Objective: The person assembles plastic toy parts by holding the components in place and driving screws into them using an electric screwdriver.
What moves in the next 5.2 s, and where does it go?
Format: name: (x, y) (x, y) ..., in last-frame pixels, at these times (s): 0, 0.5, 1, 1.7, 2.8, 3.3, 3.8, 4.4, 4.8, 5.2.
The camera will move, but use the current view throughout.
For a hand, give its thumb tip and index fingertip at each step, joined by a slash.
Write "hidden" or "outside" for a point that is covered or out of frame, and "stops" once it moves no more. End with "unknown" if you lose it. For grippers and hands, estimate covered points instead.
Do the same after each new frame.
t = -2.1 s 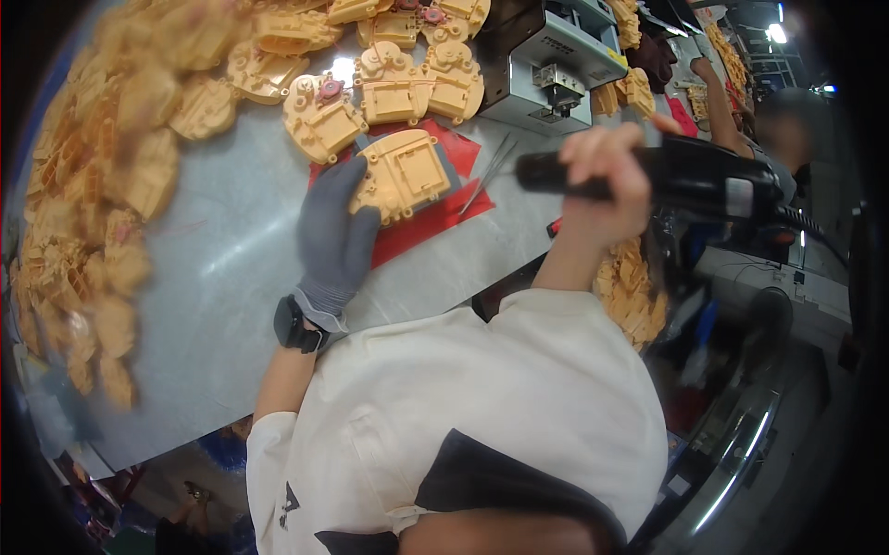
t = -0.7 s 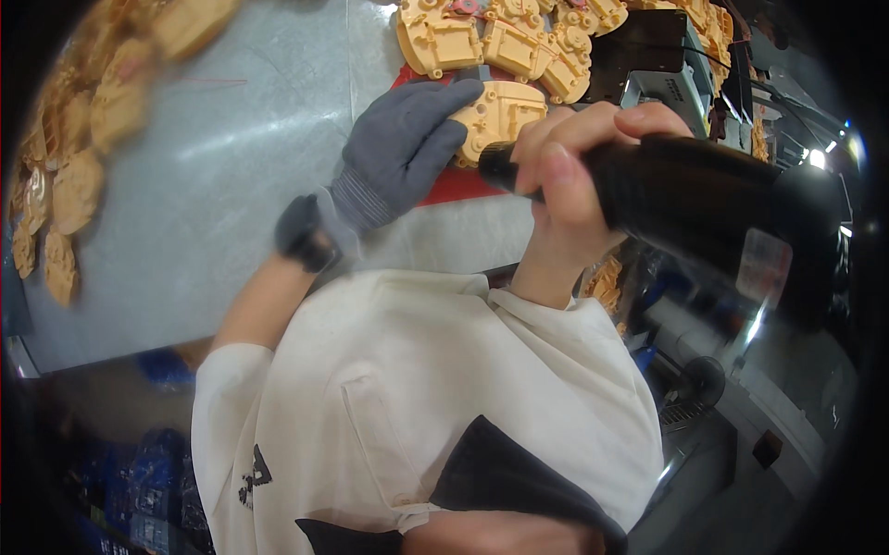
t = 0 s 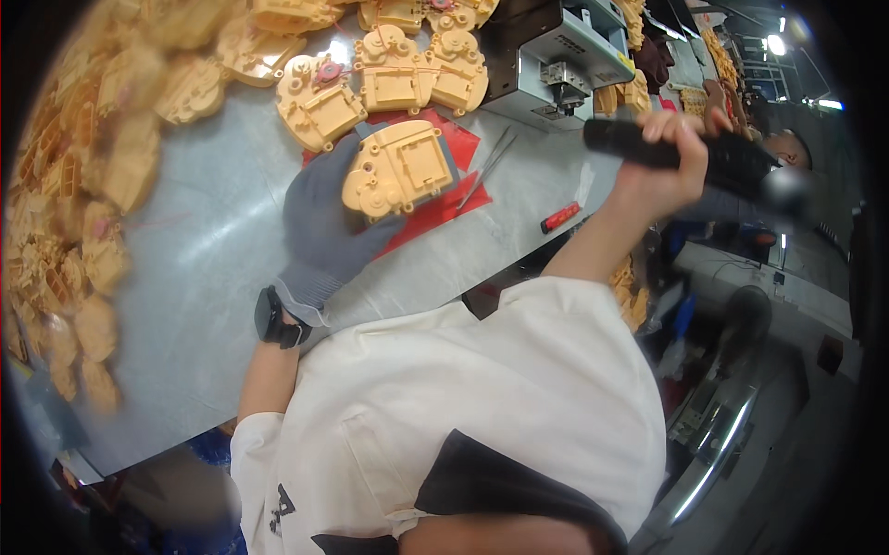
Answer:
black electric screwdriver: (681, 153) (655, 147) (563, 83) (498, 20) (639, 136) (597, 134) (597, 136) (590, 150) stops
yellow plastic toy housing: (397, 171) (398, 165) (401, 169) (400, 169) (406, 161) (309, 277) hidden hidden hidden hidden
yellow plastic toy housing with pink gear: (320, 101) (320, 101) (320, 101) (320, 101) (320, 101) (320, 101) (320, 101) (289, 108) (405, 154) (398, 152)
left hand: (392, 218)/(356, 138) (397, 214)/(356, 133) (399, 212)/(360, 138) (398, 215)/(365, 135) (410, 174)/(363, 124) (287, 320)/(240, 300) (144, 407)/(117, 409) (289, 148)/(282, 95) (385, 154)/(396, 102) (389, 145)/(365, 114)
right hand: (682, 131)/(697, 109) (612, 128)/(643, 80) (445, 87)/outside (385, 55)/outside (640, 112)/(653, 66) (595, 119)/(612, 91) (591, 113)/(609, 99) (564, 117)/(599, 114) (567, 119)/(603, 112) (559, 114)/(597, 108)

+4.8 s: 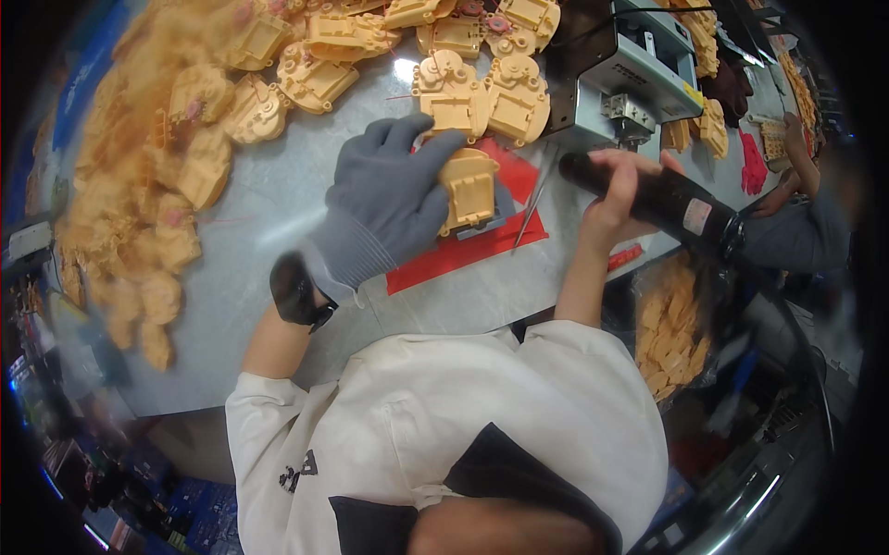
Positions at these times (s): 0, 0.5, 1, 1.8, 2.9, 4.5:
black electric screwdriver: (650, 197) (648, 190) (661, 195) (757, 193) (619, 235) (575, 333)
left hand: (434, 187)/(448, 134) (438, 178)/(417, 145) (436, 179)/(437, 135) (438, 246)/(407, 183) (440, 250)/(421, 178) (441, 251)/(423, 179)
right hand: (624, 160)/(667, 153) (618, 153)/(661, 148) (635, 157)/(673, 153) (772, 187)/(781, 149) (555, 240)/(572, 149) (520, 333)/(590, 261)

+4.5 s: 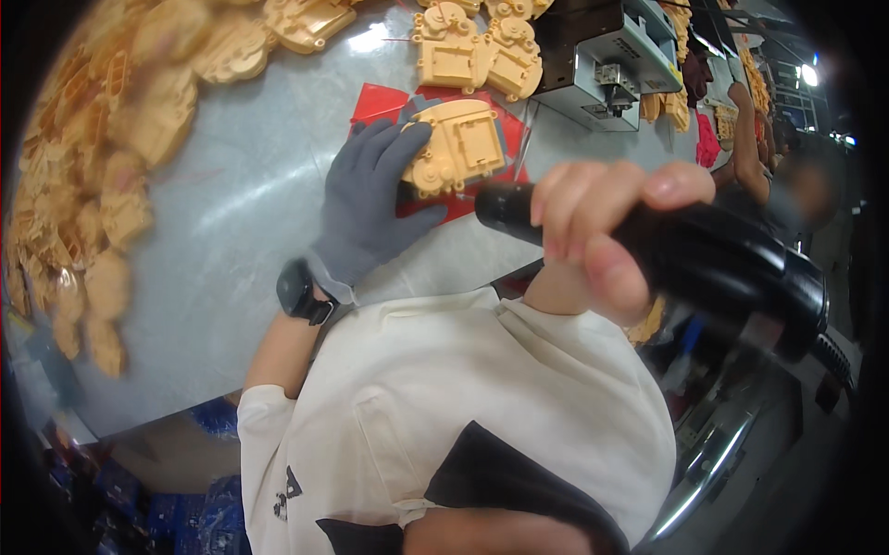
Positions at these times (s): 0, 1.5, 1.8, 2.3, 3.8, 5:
black electric screwdriver: (660, 250) (714, 107) (699, 173) (709, 109) (600, 37) (633, 467)
left hand: (430, 207)/(424, 128) (428, 194)/(409, 120) (432, 197)/(408, 116) (436, 198)/(413, 117) (444, 199)/(411, 116) (164, 408)/(135, 422)
right hand: (593, 260)/(676, 185) (698, 79)/(717, 75) (672, 151)/(701, 107) (695, 77)/(717, 73) (485, 54)/(523, 2) (702, 545)/(724, 541)

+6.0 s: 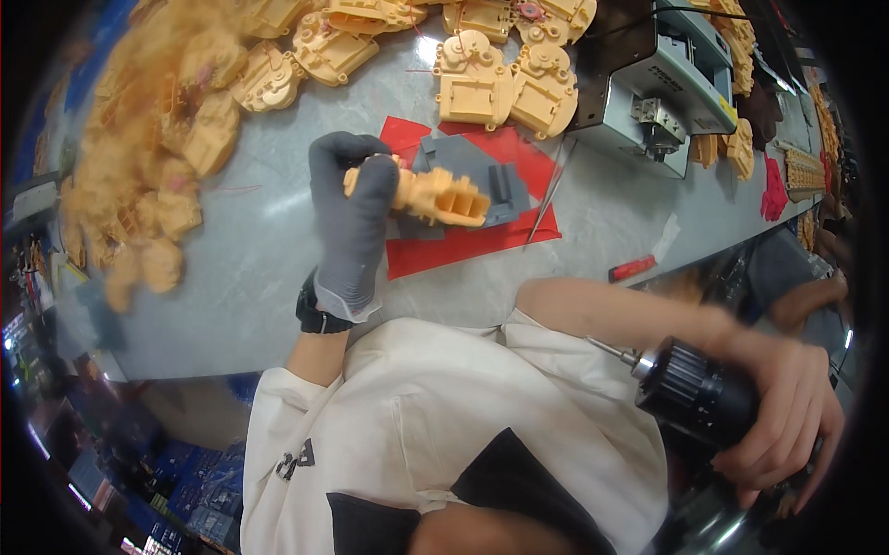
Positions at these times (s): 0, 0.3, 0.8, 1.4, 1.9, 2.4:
black electric screwdriver: (743, 423) (754, 405) (677, 426) (633, 423) (790, 187) (756, 132)
yellow plastic toy housing: (424, 193) (431, 164) (464, 188) (481, 178) (475, 185) (465, 184)
left hand: (382, 156)/(373, 136) (410, 156)/(385, 142) (424, 170)/(410, 160) (518, 201)/(525, 124) (463, 193)/(454, 135) (442, 202)/(430, 139)
right hand: (742, 506)/(783, 505) (760, 484)/(779, 472) (702, 496)/(677, 518) (636, 500)/(629, 510) (778, 154)/(804, 128) (734, 98)/(753, 86)

